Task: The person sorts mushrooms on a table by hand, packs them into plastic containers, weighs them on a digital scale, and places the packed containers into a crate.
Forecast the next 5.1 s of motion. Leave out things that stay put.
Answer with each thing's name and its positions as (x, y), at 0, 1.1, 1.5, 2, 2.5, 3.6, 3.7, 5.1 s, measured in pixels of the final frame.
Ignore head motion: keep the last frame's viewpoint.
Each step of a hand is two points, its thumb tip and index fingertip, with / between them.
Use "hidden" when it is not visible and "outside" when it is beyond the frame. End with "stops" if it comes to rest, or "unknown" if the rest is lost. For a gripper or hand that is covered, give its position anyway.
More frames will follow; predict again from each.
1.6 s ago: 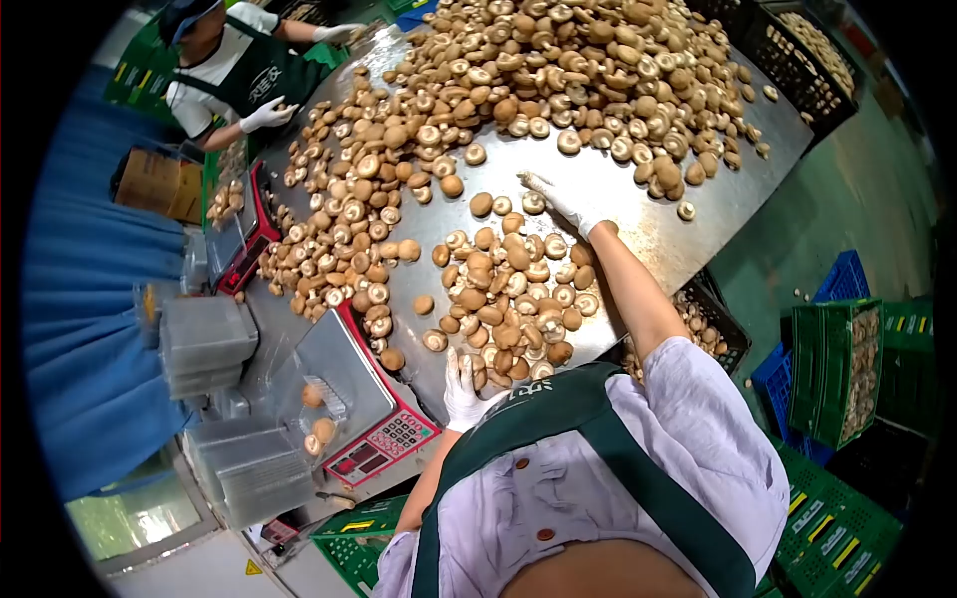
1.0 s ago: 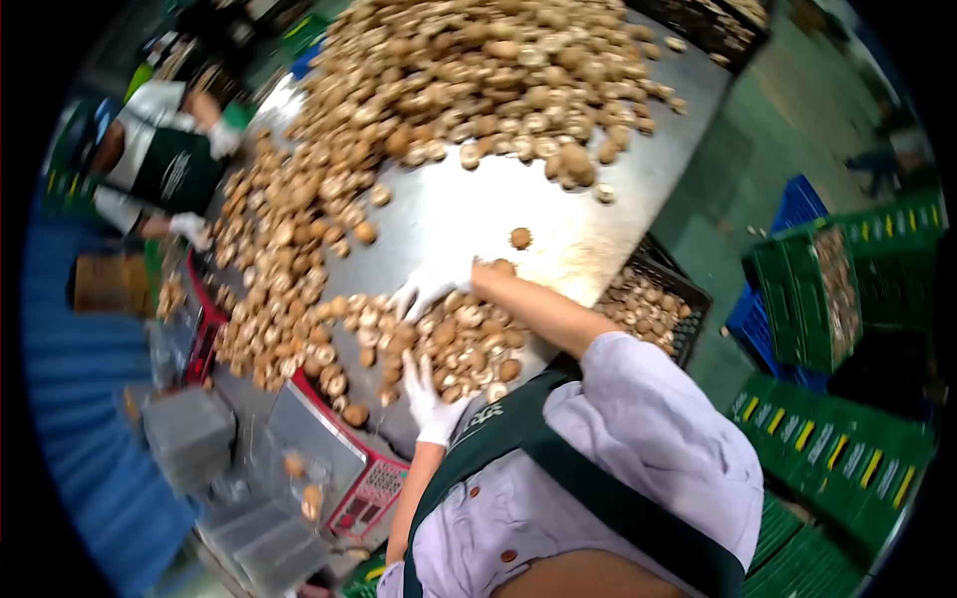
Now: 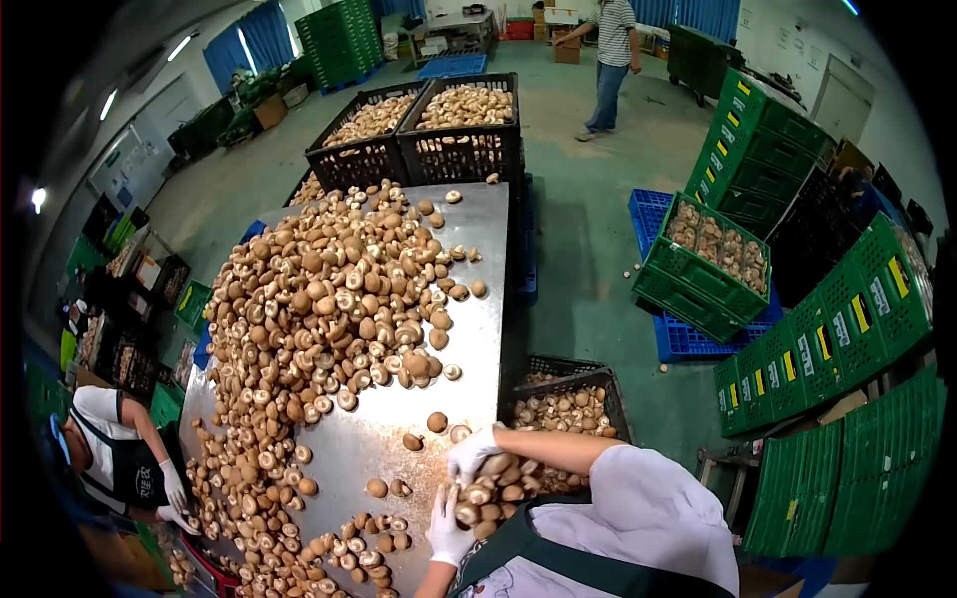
small batch of brown mushrooms: hidden (371, 531) (363, 539) (404, 528) (493, 467) hidden hidden hidden
left hand: (487, 523)/(455, 486) (361, 573)/(336, 584) (309, 564)/(312, 553) (364, 532)/(354, 530) (459, 454)/(443, 451) (467, 566)/(432, 551) (469, 559)/(438, 540) (486, 526)/(460, 502)
right hand: (468, 488)/(454, 485) (404, 448)/(394, 431) (331, 504)/(322, 497) (363, 531)/(350, 530) (452, 459)/(449, 458) (446, 549)/(423, 536) (451, 542)/(429, 529) (561, 493)/(567, 492)

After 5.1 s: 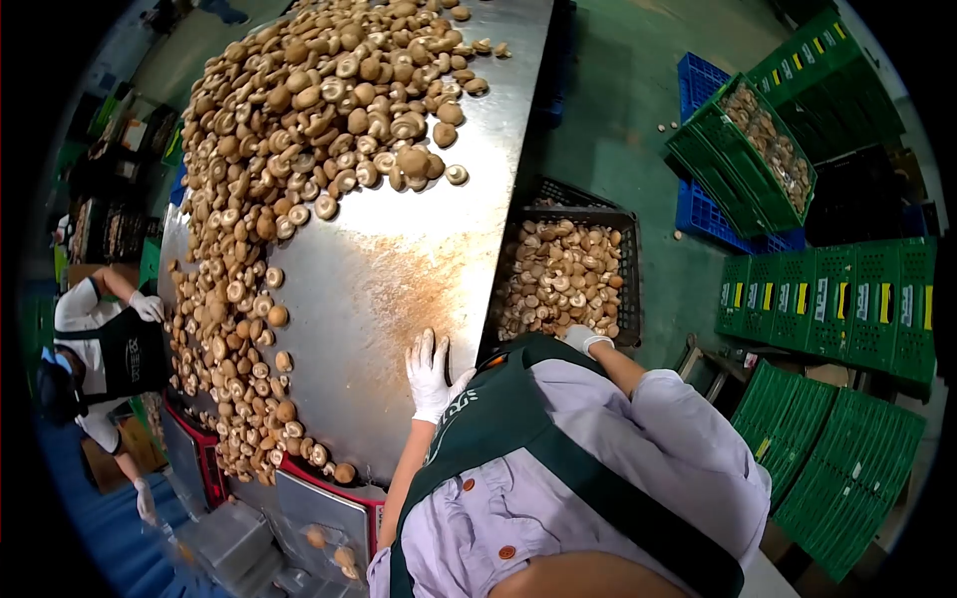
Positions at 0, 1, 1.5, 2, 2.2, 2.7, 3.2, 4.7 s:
heap of brown mushrooms: (314, 105) (314, 105) (314, 105) (291, 112) (290, 109) (316, 190) (316, 310) (306, 286)
left hand: (472, 371)/(446, 338) (434, 278)/(414, 249) (437, 266)/(421, 234) (379, 230)/(366, 207) (323, 219)/(315, 196) (66, 310)/(76, 302) (269, 294)/(264, 268) (290, 231)/(259, 214)
right hand: (556, 341)/(562, 340) (359, 13)/(351, 17) (221, 2)/(223, 18) (216, 61)/(221, 64) (225, 52)/(230, 50) (245, 45)/(246, 41) (204, 308)/(205, 315) (314, 57)/(324, 54)

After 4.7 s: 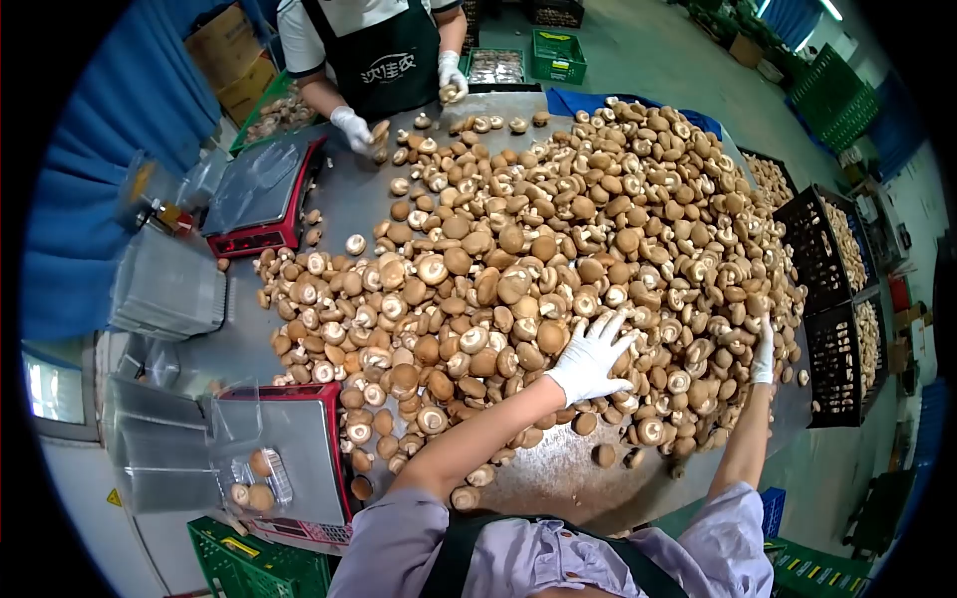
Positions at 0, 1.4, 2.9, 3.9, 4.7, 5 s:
heap of brown mushrooms: (523, 336) (542, 371) (486, 407) (492, 454) stops
left hand: (627, 382)/(635, 330) (446, 506)/(423, 474) (489, 420)/(478, 368) (459, 504)/(451, 480) (470, 514)/(465, 485) (431, 510)/(422, 491)
right hand: (765, 314)/(761, 309) (639, 428)/(653, 403) (526, 410)/(559, 371) (505, 521)/(507, 501) (493, 509)/(495, 491) (530, 503)/(532, 492)

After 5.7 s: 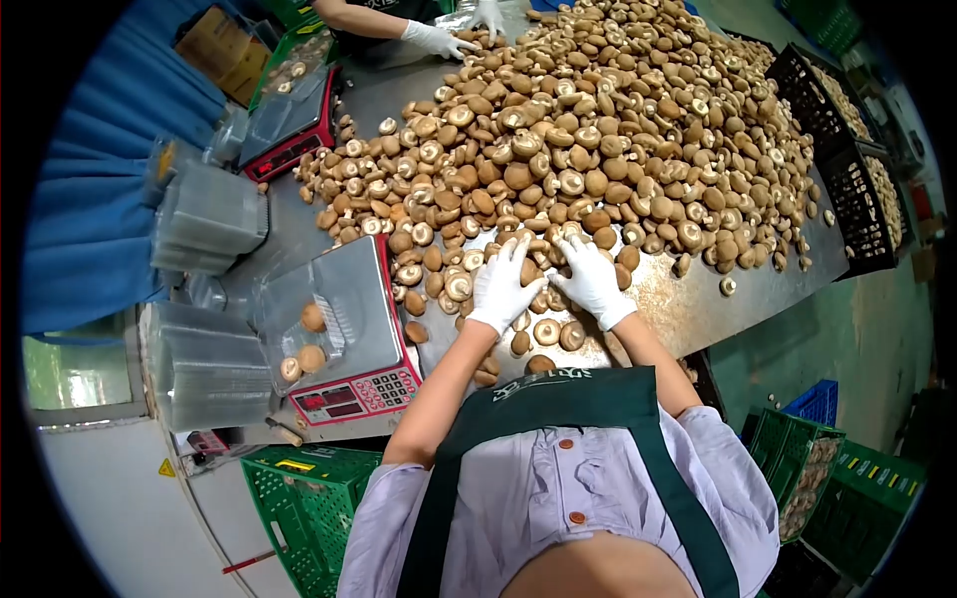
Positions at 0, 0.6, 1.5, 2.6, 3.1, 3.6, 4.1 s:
left hand: (539, 276)/(523, 237) (532, 282)/(531, 248) (497, 274)/(499, 242) (486, 266)/(464, 229) (474, 264)/(461, 232) (481, 241)/(479, 226) (525, 238)/(526, 235)
right hand: (556, 272)/(561, 241) (628, 252)/(632, 233) (569, 246)/(571, 236) (621, 222)/(623, 207) (571, 197)/(576, 179) (662, 188)/(650, 181) (597, 223)/(607, 190)

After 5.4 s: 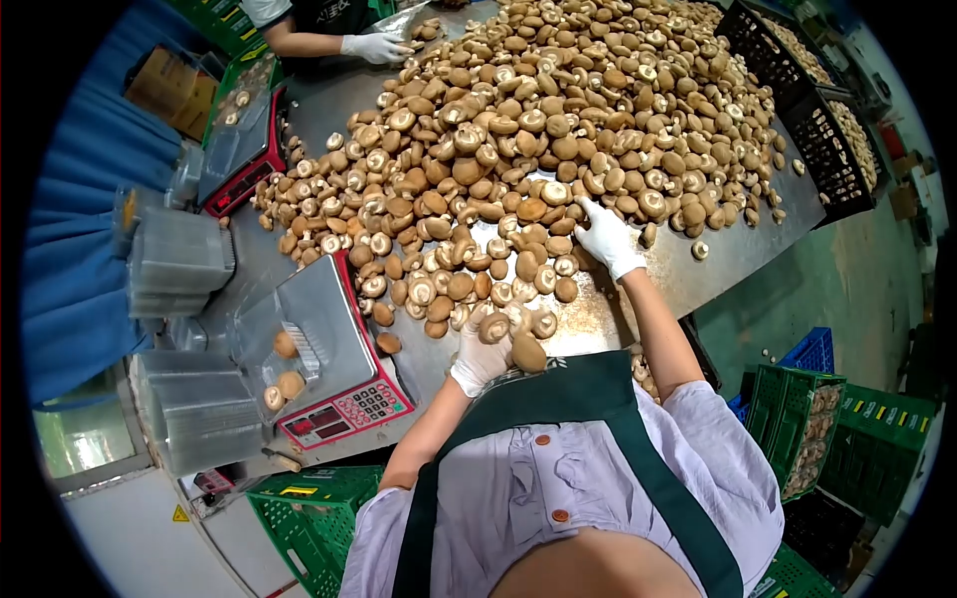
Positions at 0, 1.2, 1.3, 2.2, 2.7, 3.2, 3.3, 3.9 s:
handful of brown mushrooms: (510, 333) (513, 335) (514, 335) (505, 326) (263, 363) (266, 340) (270, 338) (283, 343)
left hand: (481, 308)/(523, 294) (493, 296)/(526, 301) (495, 296)/(529, 305) (480, 307)/(508, 292) (225, 381)/(224, 343) (285, 338)/(248, 335) (290, 336)/(253, 334) (515, 290)/(524, 274)
right hand: (576, 227)/(578, 199) (562, 254)/(568, 234) (552, 272)/(554, 246) (514, 315)/(497, 283) (572, 256)/(562, 230) (555, 274)/(555, 250) (539, 278)/(539, 251) (647, 232)/(623, 216)

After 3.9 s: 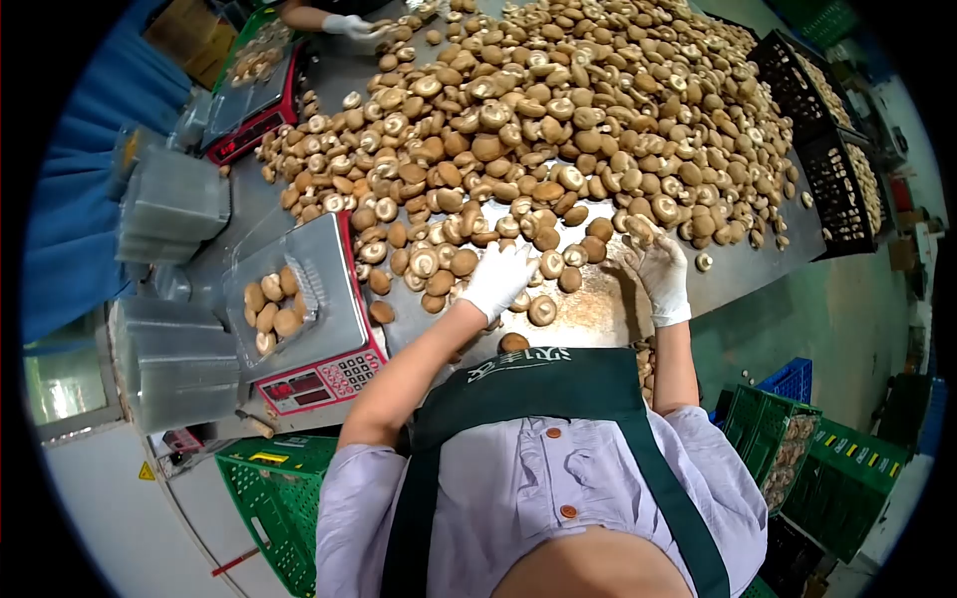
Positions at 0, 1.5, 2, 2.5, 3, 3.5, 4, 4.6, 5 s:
handful of brown mushrooms: hidden (521, 291) (436, 288) (246, 312) (240, 322) (240, 322) (240, 322) (240, 322) (256, 318)
left hand: (521, 274)/(531, 259) (492, 277)/(523, 269) (411, 313)/(409, 283) (253, 317)/(229, 306) (193, 346)/(204, 331) (216, 314)/(209, 302) (250, 356)/(250, 346) (208, 359)/(218, 338) (255, 363)/(254, 358)
right hand: (662, 235)/(639, 216) (552, 277)/(549, 248) (472, 287)/(469, 264) (256, 309)/(252, 277) (327, 237)/(332, 226) (288, 266)/(289, 252) (285, 244)/(285, 228) (262, 261)/(267, 250) (313, 308)/(314, 305)

